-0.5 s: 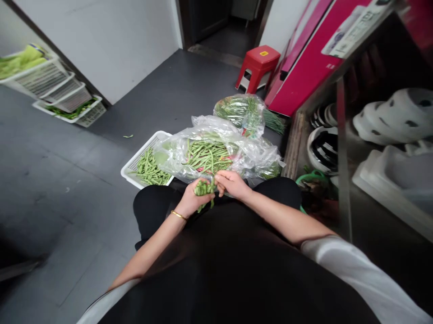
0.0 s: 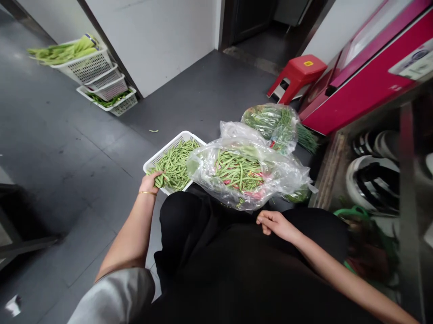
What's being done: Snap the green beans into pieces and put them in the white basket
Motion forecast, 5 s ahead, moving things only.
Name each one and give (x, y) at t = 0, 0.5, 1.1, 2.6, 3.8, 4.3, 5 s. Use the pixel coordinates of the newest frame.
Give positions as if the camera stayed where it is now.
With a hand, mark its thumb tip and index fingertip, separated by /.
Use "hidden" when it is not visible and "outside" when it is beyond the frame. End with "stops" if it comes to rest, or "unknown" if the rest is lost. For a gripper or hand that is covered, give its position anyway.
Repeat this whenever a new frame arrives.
green bean: hidden hidden (246, 202) (245, 194) (265, 210) (259, 212) hidden
bunch of snapped green beans: hidden hidden hidden hidden hidden (246, 203) (238, 215)
left hand: (165, 170)/(161, 168) (165, 174)/(165, 175) (248, 204)/(244, 198) (251, 198)/(252, 196) (262, 220)/(256, 225) (259, 211)/(254, 207) (240, 214)/(240, 217)
right hand: (257, 218)/(259, 225) (253, 195)/(255, 200) (243, 193)/(247, 201) (261, 213)/(263, 224) (259, 221)/(256, 217) (250, 228)/(256, 231) (260, 232)/(263, 234)

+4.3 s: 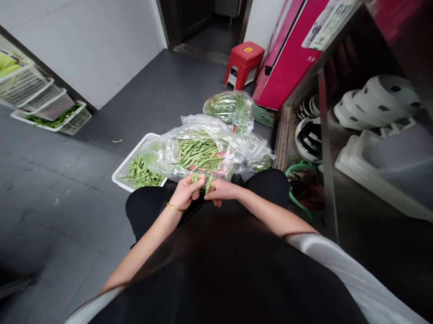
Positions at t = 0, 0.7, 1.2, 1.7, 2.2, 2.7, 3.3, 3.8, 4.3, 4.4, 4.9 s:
bunch of snapped green beans: (194, 178) (187, 189) (179, 186) (192, 181) (192, 186) (195, 188) (190, 183) (187, 189) (190, 184) (193, 185) (183, 188)
green bean: hidden hidden hidden (200, 174) (198, 179) (204, 169) (198, 181) (198, 193) hidden hidden hidden
left hand: (204, 181)/(204, 180) (188, 188)/(191, 191) (188, 184)/(183, 189) (205, 177)/(201, 177) (202, 180)/(202, 179) (207, 189)/(205, 189) (204, 183)/(200, 186) (195, 178)/(193, 184) (203, 180)/(200, 183) (203, 179)/(200, 182) (193, 181)/(194, 183)
right hand: (204, 199)/(210, 200) (212, 199)/(217, 200) (197, 166)/(195, 167) (214, 183)/(207, 176) (210, 201)/(215, 207) (203, 179)/(209, 184) (201, 184)/(204, 185) (201, 187)/(197, 190) (203, 176)/(205, 184) (204, 169)/(204, 178) (174, 166)/(176, 165)

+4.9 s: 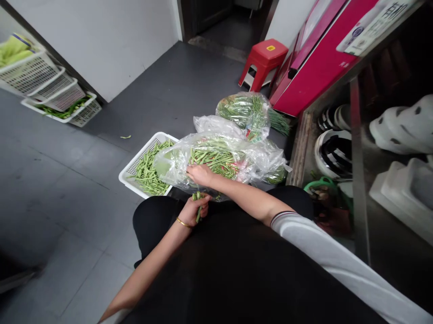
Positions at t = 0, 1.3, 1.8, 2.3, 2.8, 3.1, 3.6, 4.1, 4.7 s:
bunch of snapped green beans: (197, 202) (193, 193) (209, 205) (210, 199) (199, 192) (203, 196) (210, 198) (207, 206) (211, 210)
left hand: (209, 197)/(208, 197) (197, 179)/(197, 184) (221, 209)/(218, 201) (222, 198)/(217, 196) (208, 185)/(208, 188) (214, 189)/(214, 187) (221, 189)/(219, 189) (222, 202)/(218, 199) (227, 209)/(222, 208)
right hand: (187, 175)/(189, 173) (227, 204)/(221, 199) (220, 207)/(219, 201) (221, 191)/(225, 203) (219, 182)/(227, 180) (227, 169)/(231, 170) (227, 200)/(229, 205) (223, 194)/(228, 202) (222, 190)/(230, 194)

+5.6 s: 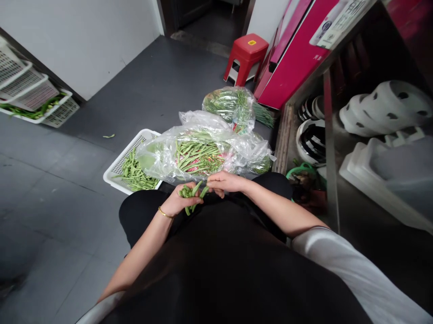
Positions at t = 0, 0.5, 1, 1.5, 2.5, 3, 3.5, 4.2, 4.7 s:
bunch of snapped green beans: (188, 197) (187, 189) (190, 186) (197, 196) (198, 199) (121, 171) hidden hidden hidden
green bean: hidden hidden (198, 176) (208, 197) (205, 192) hidden hidden hidden hidden
left hand: (202, 202)/(196, 198) (197, 193)/(196, 186) (198, 179)/(195, 178) (212, 198)/(207, 191) (208, 204)/(205, 195) (136, 167)/(131, 164) (122, 157)/(121, 155) (209, 172)/(208, 175) (208, 178)/(207, 177)
right hand: (206, 187)/(212, 192) (208, 182)/(211, 178) (210, 179)/(213, 180) (212, 205)/(212, 200) (210, 199)/(213, 202) (209, 177)/(212, 179) (208, 164)/(209, 161) (214, 184)/(213, 180) (207, 197)/(208, 197)

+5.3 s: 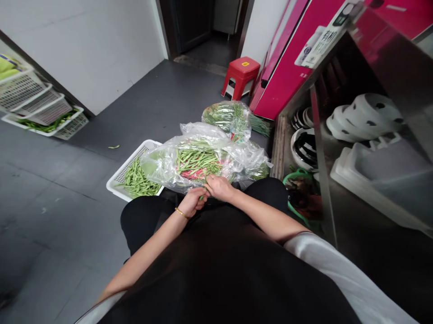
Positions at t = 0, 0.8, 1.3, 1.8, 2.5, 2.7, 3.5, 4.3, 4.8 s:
bunch of snapped green beans: hidden hidden (179, 183) (184, 182) (183, 191) (180, 190) (198, 194) (198, 198) (185, 192)
green bean: hidden hidden hidden (191, 177) (192, 186) (191, 187) (205, 196) (203, 196) hidden
left hand: (208, 191)/(208, 196) (203, 187)/(202, 191) (185, 188)/(184, 187) (196, 181)/(196, 183) (200, 192)/(200, 185) (195, 188)/(195, 184) (206, 197)/(205, 204) (206, 189)/(205, 198) (194, 191)/(197, 191)
right hand: (206, 184)/(209, 184) (205, 188)/(208, 189) (206, 176)/(206, 173) (200, 183)/(203, 185) (207, 190)/(205, 192) (205, 194)/(210, 195) (209, 173)/(208, 178) (209, 183)/(214, 192) (190, 172)/(190, 173)

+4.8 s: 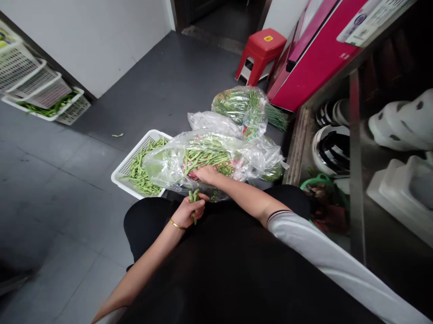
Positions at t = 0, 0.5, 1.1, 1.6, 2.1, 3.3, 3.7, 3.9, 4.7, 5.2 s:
bunch of snapped green beans: (194, 201) (209, 197) (208, 208) (210, 207) (207, 205) (191, 201) (202, 200) (204, 199) (201, 205) (207, 204)
green bean: hidden (218, 188) (227, 197) (223, 201) (215, 207) hidden hidden hidden hidden hidden
green bean: hidden hidden hidden hidden hidden hidden (213, 189) (213, 182) (209, 201) (213, 214)
left hand: (204, 201)/(207, 199) (221, 187)/(222, 186) (223, 209)/(222, 212) (220, 207)/(214, 205) (222, 206)/(215, 204) (203, 197)/(203, 197) (211, 190)/(211, 191) (217, 191)/(214, 190) (210, 196)/(206, 197) (221, 212)/(215, 209)
right hand: (198, 173)/(197, 172) (232, 206)/(229, 208) (229, 191)/(232, 192) (221, 198)/(221, 200) (211, 219)/(218, 220) (202, 172)/(200, 170) (219, 198)/(220, 198) (223, 210)/(224, 213) (207, 212)/(212, 213) (217, 203)/(220, 204)

